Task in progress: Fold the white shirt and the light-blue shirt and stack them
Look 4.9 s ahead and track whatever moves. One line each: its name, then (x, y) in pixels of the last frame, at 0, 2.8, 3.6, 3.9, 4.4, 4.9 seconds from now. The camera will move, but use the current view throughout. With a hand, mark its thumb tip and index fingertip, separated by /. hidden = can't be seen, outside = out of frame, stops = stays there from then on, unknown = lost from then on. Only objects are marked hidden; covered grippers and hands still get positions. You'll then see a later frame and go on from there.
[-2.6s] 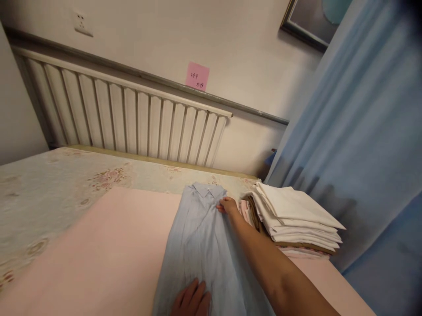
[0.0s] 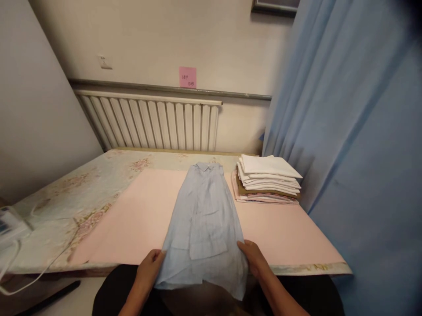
light-blue shirt: (203, 228) (207, 212) stops
left hand: (165, 251)/(164, 256) (193, 212)/(192, 204) (195, 226)/(192, 214) (189, 230)/(188, 218) stops
right hand: (237, 243)/(236, 248) (226, 213)/(226, 206) (219, 232)/(217, 219) (225, 232)/(223, 219) stops

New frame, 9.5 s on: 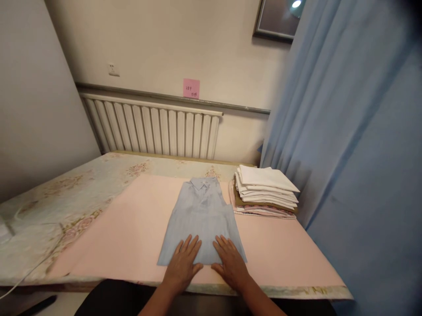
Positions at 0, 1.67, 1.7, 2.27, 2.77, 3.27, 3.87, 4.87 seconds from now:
light-blue shirt: (202, 224) (201, 246) (201, 246) (204, 260) (205, 245) (202, 235) (205, 233) (206, 235)
right hand: (216, 265)/(213, 243) (252, 282)/(238, 265) (251, 281)/(238, 265) (261, 278)/(252, 269) (259, 245)/(256, 244) (229, 212)/(229, 206) (212, 238)/(213, 226) (235, 262)/(230, 246)

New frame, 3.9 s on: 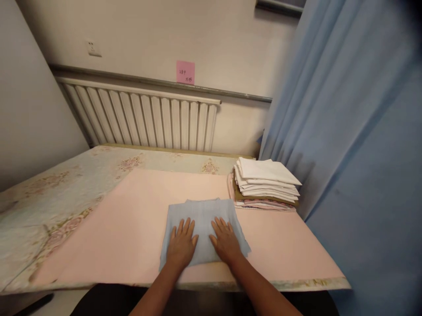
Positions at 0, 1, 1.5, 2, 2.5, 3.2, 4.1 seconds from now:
light-blue shirt: (204, 231) (204, 233) (199, 232) (189, 244) (190, 243) (188, 245) (191, 247)
left hand: (195, 235)/(194, 221) (169, 266)/(175, 253) (152, 235)/(155, 227) unknown
right hand: (212, 235)/(212, 222) (236, 258)/(230, 242) (212, 274)/(208, 274) (186, 256)/(180, 254) (220, 212)/(219, 212) (222, 241)/(221, 247) (211, 241)/(208, 230)

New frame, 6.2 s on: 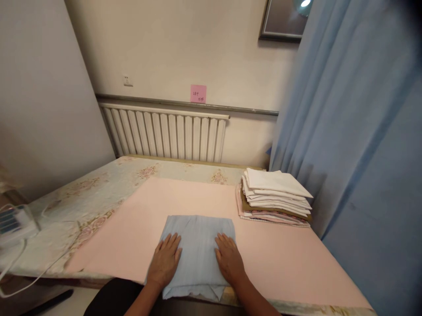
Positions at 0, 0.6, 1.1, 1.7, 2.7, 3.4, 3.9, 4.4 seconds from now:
left hand: (180, 249)/(181, 237) (180, 249)/(181, 236) (181, 248)/(180, 235) (180, 248)/(180, 235) (178, 248)/(179, 238) (171, 284)/(171, 292) stops
right hand: (220, 250)/(215, 239) (220, 249)/(215, 239) (218, 248)/(215, 237) (218, 247)/(216, 237) (220, 249)/(216, 239) (221, 252)/(217, 242) (230, 296)/(222, 276) (227, 296)/(216, 289)

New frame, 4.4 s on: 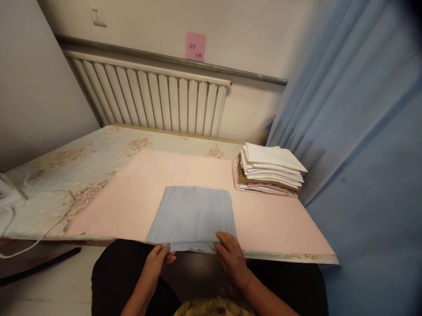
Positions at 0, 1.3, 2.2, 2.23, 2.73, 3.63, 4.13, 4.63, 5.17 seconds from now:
left hand: (173, 244)/(170, 248) (169, 244)/(165, 248) (165, 240)/(163, 236) (165, 241)/(164, 236) (168, 239)/(168, 240) (168, 238)/(165, 235) (167, 197)/(168, 195) (212, 193)/(215, 185) (201, 215)/(202, 204)
right hand: (222, 250)/(213, 246) (220, 239)/(215, 240) (215, 212)/(210, 208) (213, 215)/(208, 211) (218, 253)/(216, 257) (223, 200)/(219, 196) (226, 212)/(226, 212) (194, 261)/(188, 260) (223, 211)/(221, 202)

